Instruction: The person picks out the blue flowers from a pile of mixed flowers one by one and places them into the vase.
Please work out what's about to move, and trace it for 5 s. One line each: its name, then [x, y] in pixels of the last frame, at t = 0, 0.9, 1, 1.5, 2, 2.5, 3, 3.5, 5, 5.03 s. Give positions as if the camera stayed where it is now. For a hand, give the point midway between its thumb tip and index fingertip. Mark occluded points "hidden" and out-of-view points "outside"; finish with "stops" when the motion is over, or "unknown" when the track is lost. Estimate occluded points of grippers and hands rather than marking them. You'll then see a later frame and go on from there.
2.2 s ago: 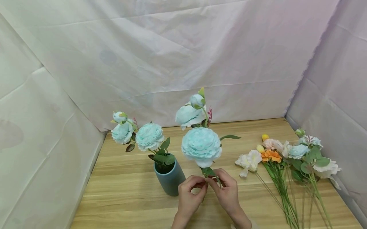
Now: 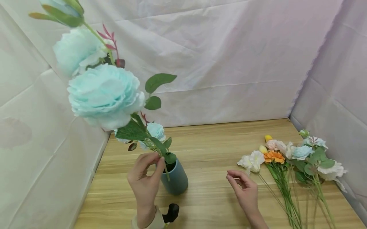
light blue peony stem: [106, 94] [72, 75] [68, 77] [104, 88] [119, 101] [123, 115] [130, 119] [123, 117] [130, 117] [130, 117]
left hand: [161, 158] [153, 149] [153, 149] [158, 152] [160, 157] [160, 163] [162, 165] stops
right hand: [229, 176] [243, 176] [244, 176] [248, 176] [252, 175] [258, 176] [264, 176] [272, 179] [311, 186] [312, 186]

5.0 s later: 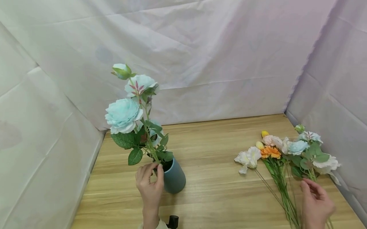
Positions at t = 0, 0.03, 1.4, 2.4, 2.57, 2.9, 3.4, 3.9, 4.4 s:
light blue peony stem: [124, 116] [124, 116] [134, 136] [140, 146] stops
light blue peony stem: [298, 148] [298, 148] [298, 148] [298, 148] [297, 147] [296, 147] [296, 148] [296, 148] [299, 140]
left hand: [159, 166] [159, 166] [159, 166] [158, 177] [161, 179] [169, 184] [176, 188] stops
right hand: [308, 181] [309, 181] [323, 186] [321, 188] [320, 188] [319, 189] [318, 194] [319, 200] [323, 194]

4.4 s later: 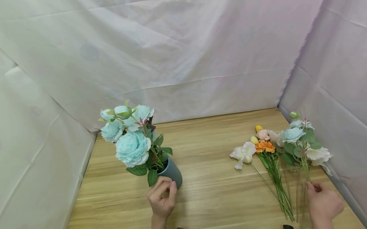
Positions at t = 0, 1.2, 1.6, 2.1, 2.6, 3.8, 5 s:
light blue peony stem: [293, 135] [276, 115] [260, 117] [255, 118] [249, 118] [230, 120] [209, 132]
left hand: [173, 188] [189, 181] [192, 180] [194, 179] [195, 179] [198, 179] [202, 180]
right hand: [316, 186] [279, 163] [262, 162] [251, 162] [241, 162] [218, 165] [201, 171]

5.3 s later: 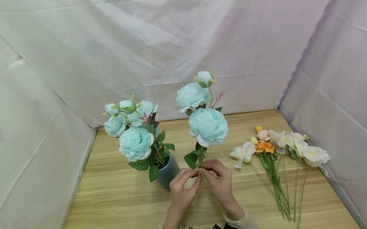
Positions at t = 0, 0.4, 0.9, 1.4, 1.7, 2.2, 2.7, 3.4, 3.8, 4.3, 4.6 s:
light blue peony stem: [208, 127] [202, 129] [200, 137] [208, 142] [195, 137] [172, 120] [110, 93] [87, 87] [103, 91] [122, 100] [130, 105]
left hand: [201, 177] [199, 176] [196, 175] [193, 176] [189, 177] [175, 173] [155, 158] [150, 151] [151, 153] [153, 156] [154, 156]
right hand: [199, 170] [196, 172] [194, 173] [196, 168] [194, 166] [184, 164] [173, 161] [165, 162] stops

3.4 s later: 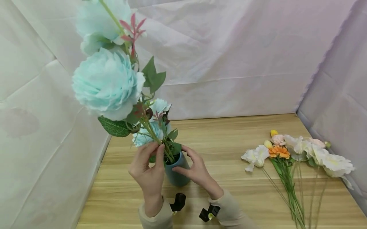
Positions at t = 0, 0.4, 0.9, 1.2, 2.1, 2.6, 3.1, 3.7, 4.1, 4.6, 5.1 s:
light blue peony stem: [108, 84] [121, 88] [138, 97] [145, 102] [137, 122] [153, 136] [149, 137] [141, 138] [133, 140] [130, 144] [131, 144]
left hand: [161, 146] [162, 148] [163, 151] [164, 151] [163, 160] [166, 162] [166, 160] [165, 161] [162, 163] [160, 163] [156, 161]

